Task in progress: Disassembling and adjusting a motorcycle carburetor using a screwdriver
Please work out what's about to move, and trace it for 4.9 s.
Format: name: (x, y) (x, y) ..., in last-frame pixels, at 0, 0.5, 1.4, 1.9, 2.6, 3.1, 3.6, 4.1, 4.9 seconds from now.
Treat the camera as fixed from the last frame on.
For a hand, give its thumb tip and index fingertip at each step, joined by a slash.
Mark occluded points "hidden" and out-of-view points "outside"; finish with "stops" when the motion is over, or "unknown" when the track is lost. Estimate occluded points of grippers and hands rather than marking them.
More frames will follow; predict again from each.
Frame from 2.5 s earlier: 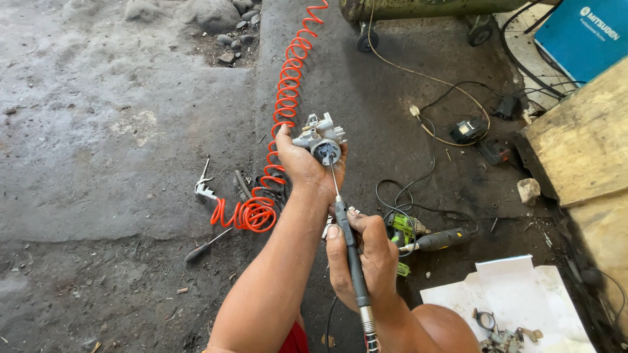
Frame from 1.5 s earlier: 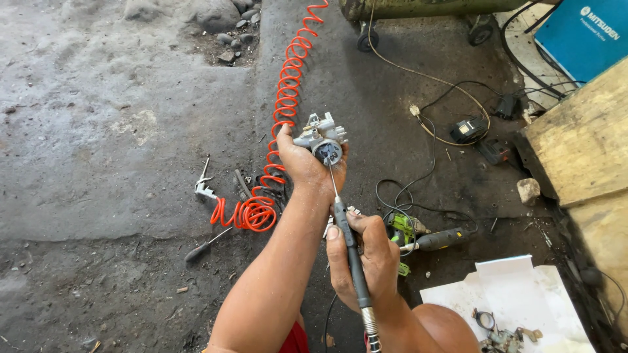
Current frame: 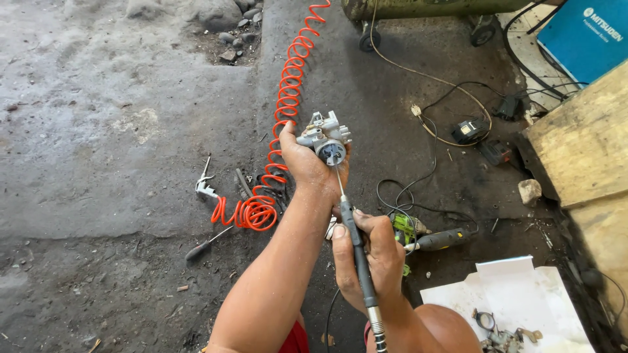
silver metal carburetor body: (326, 138) (323, 126) (310, 128) (313, 110) (324, 120) (314, 121) (316, 124) stops
flex-shaft rotary grinder handpiece: (358, 250) (398, 253) (385, 270) (433, 219) (380, 238) (361, 229) (362, 234) stops
left hand: (290, 121)/(317, 120) (289, 111)/(320, 114) (287, 111)/(297, 111) (282, 103)/(306, 100) (289, 102)/(319, 105) (276, 105)/(307, 105) (288, 108)/(309, 110) (292, 108)/(312, 110) (294, 109)/(312, 111)
right hand: (338, 232)/(348, 225) (385, 239)/(397, 234) (363, 245)/(379, 237) (409, 196)/(427, 182) (362, 221)/(373, 211) (344, 215)/(357, 202) (346, 216)/(358, 205) stops

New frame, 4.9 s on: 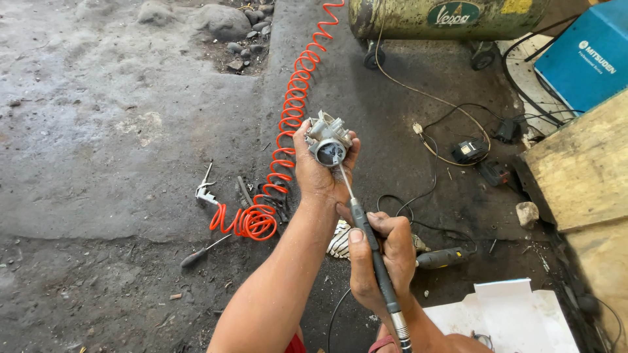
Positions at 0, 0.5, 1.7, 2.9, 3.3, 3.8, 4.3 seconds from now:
flex-shaft rotary grinder handpiece: (374, 252) (375, 253) (373, 253) (394, 265) (375, 260) (371, 257) (370, 258)
left hand: (307, 122)/(325, 125) (308, 122)/(328, 123) (311, 120)/(325, 123) (314, 113)/(318, 120) (316, 117)/(325, 126) (319, 119)/(326, 130) (320, 120)/(321, 129)
right hand: (358, 234)/(369, 224) (359, 235)/(370, 225) (357, 235)/(368, 226) (373, 248)/(386, 236) (357, 246)/(368, 232) (352, 243)/(363, 231) (350, 243)/(363, 235)

